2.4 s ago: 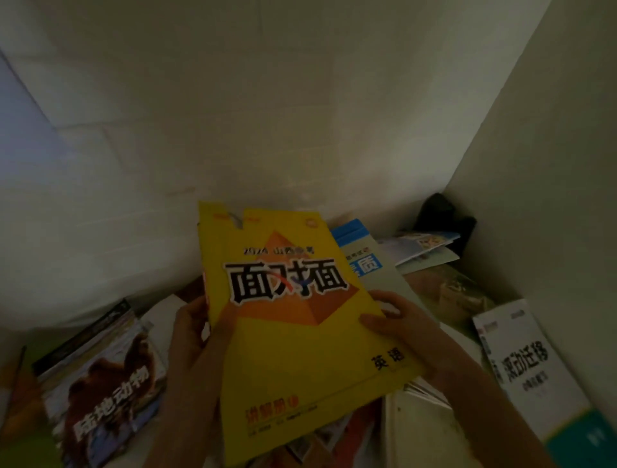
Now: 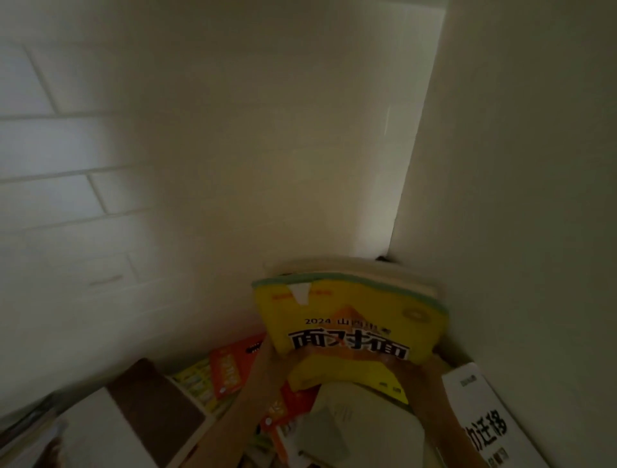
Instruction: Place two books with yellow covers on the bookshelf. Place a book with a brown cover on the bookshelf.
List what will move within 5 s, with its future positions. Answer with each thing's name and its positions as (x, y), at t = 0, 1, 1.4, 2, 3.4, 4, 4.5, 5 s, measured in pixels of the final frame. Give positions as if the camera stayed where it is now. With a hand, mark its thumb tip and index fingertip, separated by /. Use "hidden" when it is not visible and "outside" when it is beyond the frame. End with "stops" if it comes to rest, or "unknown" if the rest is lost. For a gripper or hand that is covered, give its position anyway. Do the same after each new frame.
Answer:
brown Chinese textbook: (130, 425) (130, 425) (130, 425) (130, 425) (130, 425) (130, 425) (129, 448) (141, 441)

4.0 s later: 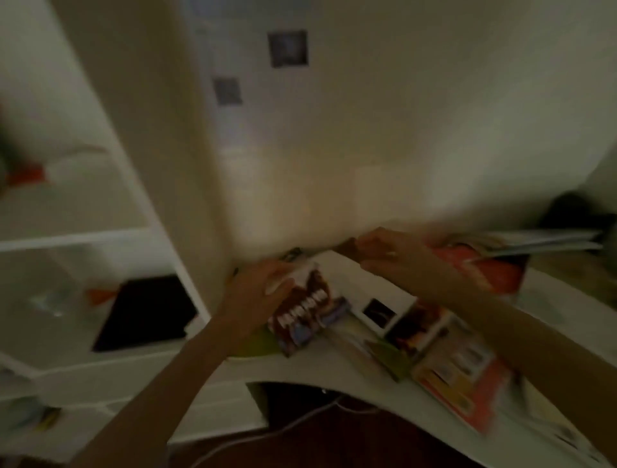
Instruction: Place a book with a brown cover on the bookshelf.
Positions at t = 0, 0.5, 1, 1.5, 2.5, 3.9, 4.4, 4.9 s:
brown Chinese textbook: (362, 285) (364, 285) (376, 282) (405, 275) (400, 297) (149, 203) hidden hidden
left hand: (292, 278)/(292, 269) (373, 300)/(364, 286) (398, 351)/(395, 286) (404, 330)/(400, 284) (358, 255)/(362, 262) (19, 220)/outside unknown
right hand: (357, 260)/(352, 244) (434, 279)/(432, 278) (415, 274)/(415, 276) (438, 254)/(447, 263) (425, 274)/(420, 272) (218, 150)/(203, 110) unknown

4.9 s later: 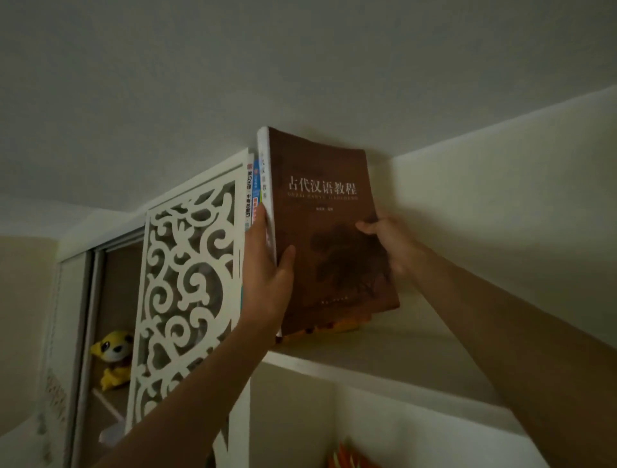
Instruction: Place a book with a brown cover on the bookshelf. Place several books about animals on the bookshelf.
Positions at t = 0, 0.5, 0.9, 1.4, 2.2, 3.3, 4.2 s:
brown Chinese textbook: (326, 232) (323, 263) (317, 261) (286, 241) stops
left hand: (294, 244)/(260, 203) (291, 309)/(280, 261) (290, 326)/(282, 280) unknown
right hand: (356, 227)/(350, 217) (324, 276)/(348, 219) (312, 311)/(323, 252) unknown

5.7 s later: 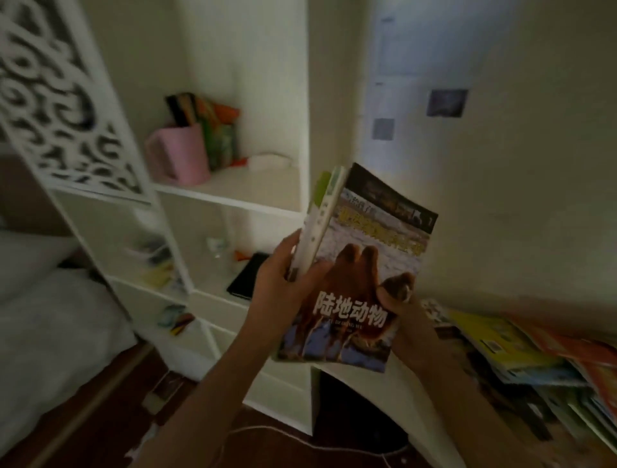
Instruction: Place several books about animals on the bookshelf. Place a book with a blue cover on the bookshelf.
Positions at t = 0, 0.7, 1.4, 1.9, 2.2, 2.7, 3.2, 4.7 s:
stack of animal books with camel cover: (357, 270) outside outside outside outside stops
small stack with blue idiom book cover: (501, 347) (501, 347) (501, 347) (501, 347) (501, 347) (501, 347) (500, 341) (472, 318)
stack of bird books with woodpecker cover: (501, 400) (501, 400) (501, 400) (501, 400) (501, 400) (501, 400) (471, 377) (474, 441)
left hand: (326, 258)/(316, 229) outside outside outside outside (332, 230)/(334, 229) (418, 359)/(418, 358) (440, 318)/(436, 322)
right hand: (369, 291)/(364, 286) outside outside outside outside (371, 208)/(366, 196) (508, 377)/(527, 351) (515, 331)/(503, 334)

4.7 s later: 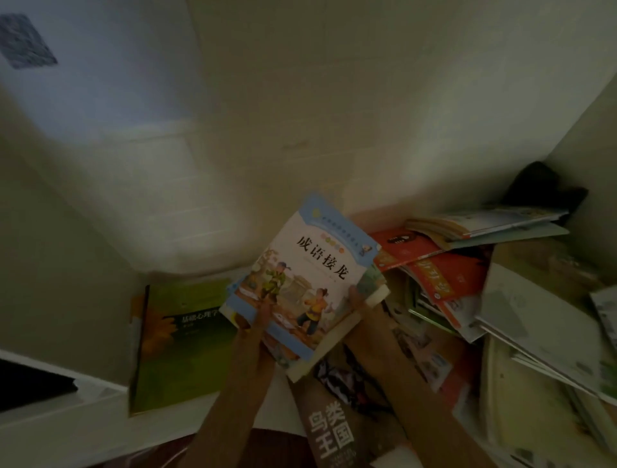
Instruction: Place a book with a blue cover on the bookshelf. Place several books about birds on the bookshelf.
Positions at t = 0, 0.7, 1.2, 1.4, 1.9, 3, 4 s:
small stack with blue idiom book cover: (307, 285) (335, 299) (323, 295) (282, 303) hidden hidden hidden
left hand: (271, 311)/(272, 310) (320, 318)/(286, 283) (297, 293)/(280, 271) (252, 297)/(237, 277) unknown
right hand: (348, 285)/(342, 280) (356, 320)/(362, 288) (335, 305)/(346, 277) (298, 297)/(308, 274) unknown

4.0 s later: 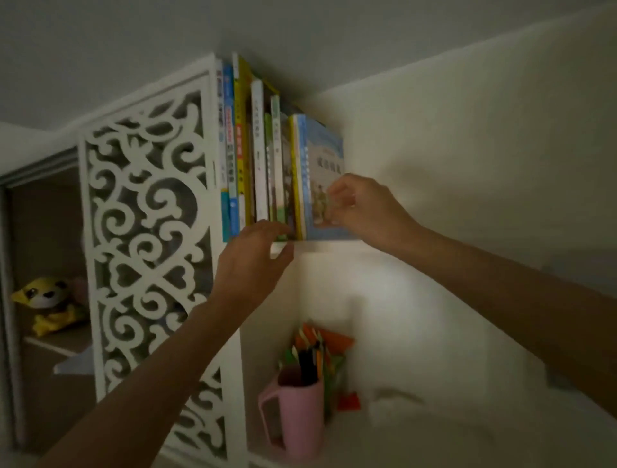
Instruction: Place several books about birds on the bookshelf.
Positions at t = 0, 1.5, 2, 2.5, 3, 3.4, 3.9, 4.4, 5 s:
stack of bird books with woodpecker cover: hidden hidden outside outside outside outside outside outside (452, 324)

